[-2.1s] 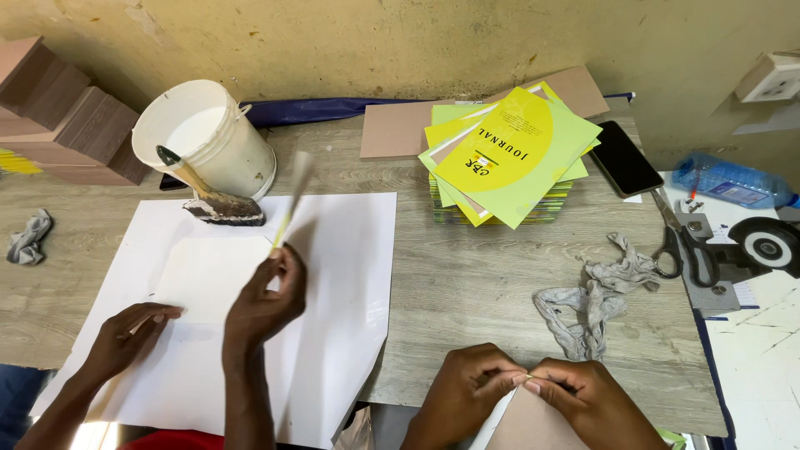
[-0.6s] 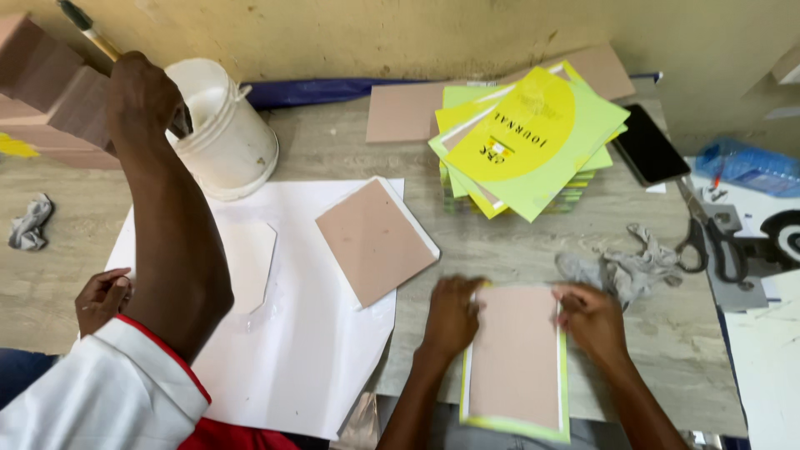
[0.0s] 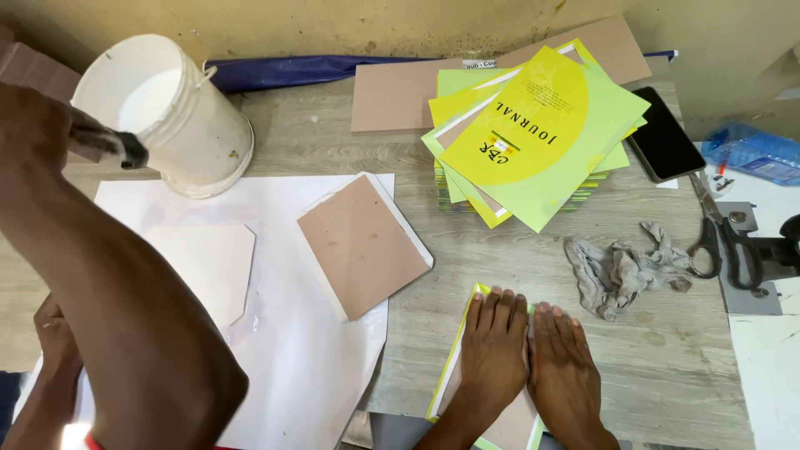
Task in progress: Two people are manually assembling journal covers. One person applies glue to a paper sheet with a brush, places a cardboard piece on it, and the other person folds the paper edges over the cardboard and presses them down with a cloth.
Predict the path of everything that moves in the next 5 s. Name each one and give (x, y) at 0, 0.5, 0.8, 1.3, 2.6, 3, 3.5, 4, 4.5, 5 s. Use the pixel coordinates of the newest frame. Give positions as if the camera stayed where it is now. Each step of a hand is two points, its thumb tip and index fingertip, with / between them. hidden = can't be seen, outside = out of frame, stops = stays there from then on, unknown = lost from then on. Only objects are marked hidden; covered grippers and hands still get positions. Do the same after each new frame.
green and yellow journal cover with cardboard backing: (500, 387) (498, 378) (494, 374) (492, 370) (486, 375) (501, 336) (493, 322) (497, 332) (512, 327) (582, 208)
crumpled grey cloth: (622, 269) (515, 253) (535, 267) (521, 268) (650, 349) stops
left hand: (522, 326)/(520, 293) (499, 337)/(515, 319) (490, 343)/(503, 327) (492, 345)/(504, 336) (425, 398)/(424, 403) (463, 382)/(456, 414) (516, 404)/(512, 434) (529, 425)/outside (496, 400)/(505, 392) (349, 356)/(368, 327)
right hand: (527, 340)/(536, 306) (499, 293)/(497, 292) (540, 320)/(540, 328) (541, 328)/(537, 330) unknown

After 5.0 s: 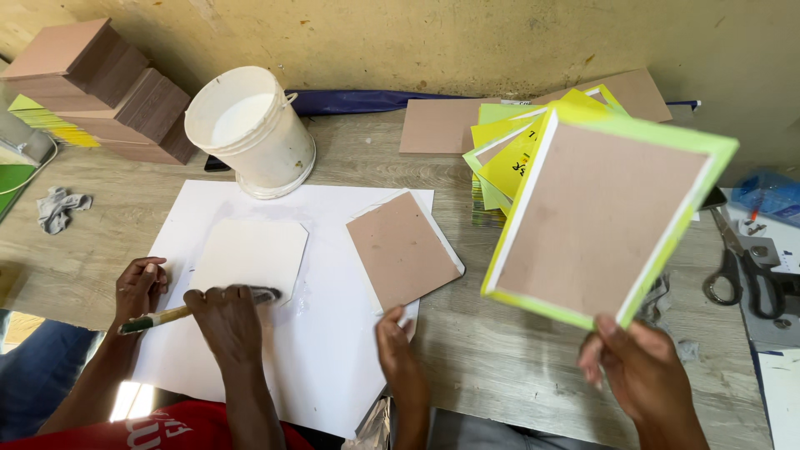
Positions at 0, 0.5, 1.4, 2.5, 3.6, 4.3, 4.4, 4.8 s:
green and yellow journal cover with cardboard backing: (605, 220) (564, 147) stops
green and yellow journal cover with cardboard backing: (404, 251) (418, 253) (422, 274) (560, 396) (532, 354) (536, 356) (535, 360) (542, 361)
crumpled grey cloth: (658, 300) (658, 300) (658, 300) (658, 300) (668, 285) (590, 248) (591, 255) (604, 255)
left hand: (390, 329)/(405, 311) (407, 294)/(394, 287) (416, 325)/(409, 319) (499, 349)/(502, 335) (534, 331)/(558, 303) (539, 324)/(539, 290) (540, 329)/(535, 287) (537, 328)/(522, 291)
right hand: (602, 327)/(578, 356) (527, 345)/(509, 351) (613, 351)/(595, 343) (574, 373)/(587, 344) (659, 341)/(664, 321) (557, 309)/(562, 317) (574, 321)/(558, 321) (583, 327)/(559, 326)

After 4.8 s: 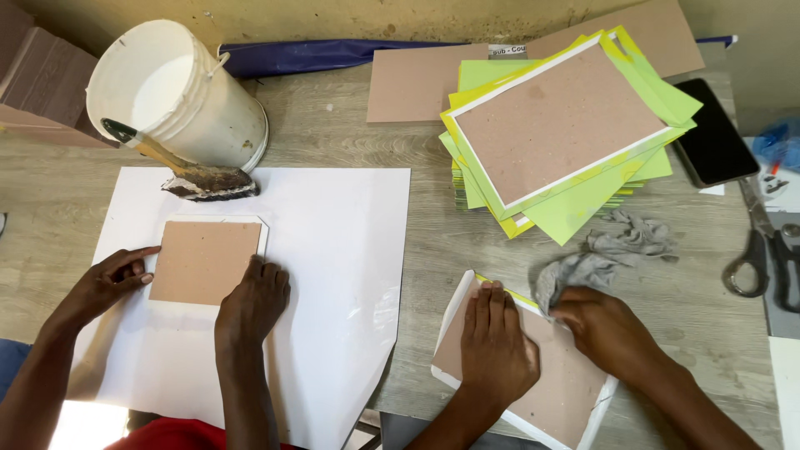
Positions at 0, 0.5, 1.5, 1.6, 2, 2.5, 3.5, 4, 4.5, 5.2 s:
green and yellow journal cover with cardboard backing: (528, 365) (525, 365) (534, 377) (539, 362) (546, 381) (538, 402) (532, 361) (534, 371) (530, 370) (528, 371)
crumpled grey cloth: (602, 254) (587, 264) (695, 263) (695, 263) (695, 263) (695, 263) (695, 263) (642, 272) (655, 272) (513, 249)
left hand: (522, 337)/(506, 293) (518, 326)/(502, 304) (492, 342)/(482, 316) (475, 349)/(439, 322) (491, 382)/(507, 359) (483, 357)/(484, 346) (545, 349)/(572, 313) (538, 348)/(551, 329) (545, 344)/(550, 303) (514, 339)/(501, 322)
right hand: (574, 325)/(547, 325) (558, 315)/(551, 323) (522, 297)/(530, 313) (552, 296)/(551, 315) (618, 343)/(626, 322) (569, 361)/(582, 361) (601, 337)/(605, 308) (614, 322)/(607, 331) (619, 326)/(614, 333) (475, 285)/(464, 288)

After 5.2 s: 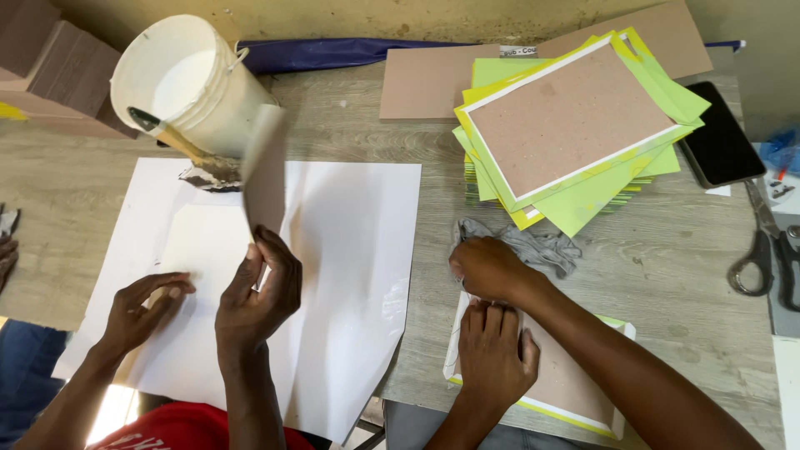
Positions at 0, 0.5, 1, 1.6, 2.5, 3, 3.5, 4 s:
green and yellow journal cover with cardboard backing: (540, 366) (536, 369) (538, 373) (571, 410) outside outside (618, 449) (576, 438)
crumpled grey cloth: (528, 246) (680, 282) (698, 266) stops
left hand: (527, 334)/(514, 318) (511, 336)/(511, 320) (494, 350)/(507, 332) (499, 335)/(500, 314) (547, 388)/(554, 388) (565, 388)/(564, 390) outside/(545, 408) (529, 412)/(540, 404)
right hand: (489, 282)/(478, 285) (642, 334)/(637, 338) (542, 300)/(537, 281) (515, 334)/(505, 338) (559, 377)/(546, 376) (575, 392)/(565, 397) (616, 371)/(608, 382) (662, 412)/(646, 339)

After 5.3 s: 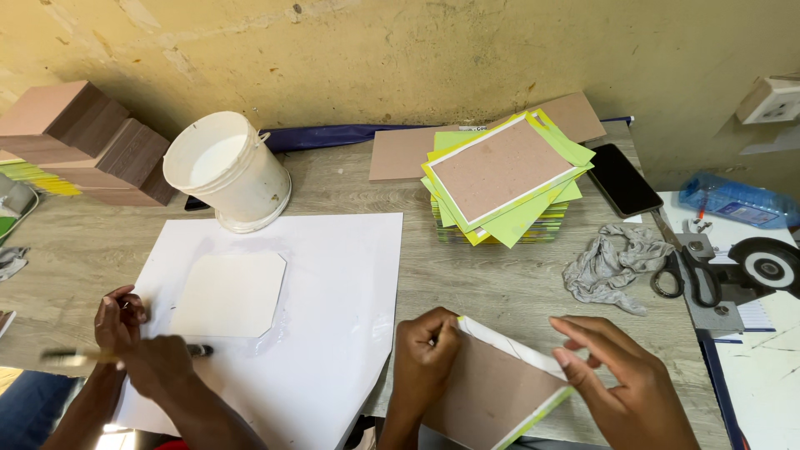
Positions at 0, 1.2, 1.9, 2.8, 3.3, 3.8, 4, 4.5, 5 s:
green and yellow journal cover with cardboard backing: (498, 385) (499, 368) (495, 378) (490, 374) (489, 377) (493, 378) (491, 377) (497, 374) (534, 379)
crumpled grey cloth: (612, 265) (612, 265) (612, 265) (528, 268) (568, 275) (587, 281) (609, 280) (615, 276) (615, 276)
left hand: (452, 325)/(446, 349) (491, 308)/(478, 283) (508, 323)/(493, 291) (478, 341)/(486, 322) (476, 336)/(487, 328) (479, 334)/(488, 327) (479, 332)/(485, 315) (465, 301)/(452, 296) (460, 328)/(495, 332)
right hand: (560, 360)/(548, 323) (545, 312)/(531, 293) (522, 339)/(532, 313) (488, 299)/(481, 305) (527, 316)/(521, 321) (554, 332)/(551, 335) (591, 324)/(587, 308) (543, 333)/(562, 362) (601, 331)/(612, 378)

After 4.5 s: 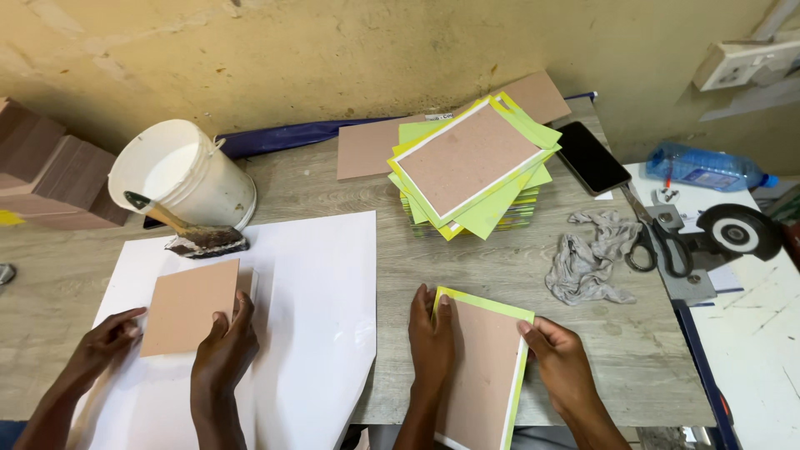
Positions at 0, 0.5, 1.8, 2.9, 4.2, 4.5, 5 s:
green and yellow journal cover with cardboard backing: (480, 370) (514, 378) (497, 413) (497, 426) (493, 403) (512, 424) (536, 428)
left hand: (442, 299)/(429, 295) (434, 335)/(471, 334) (496, 407)/(494, 399) (500, 384)/(498, 402) (431, 330)/(445, 361) (506, 385)/(502, 385) (513, 394)/(516, 392)
right hand: (522, 323)/(542, 350) (576, 321)/(591, 367) (514, 401)/(518, 394) (510, 384)/(512, 384) (528, 370)/(553, 397) (513, 391)/(515, 395) (520, 396)/(532, 410)

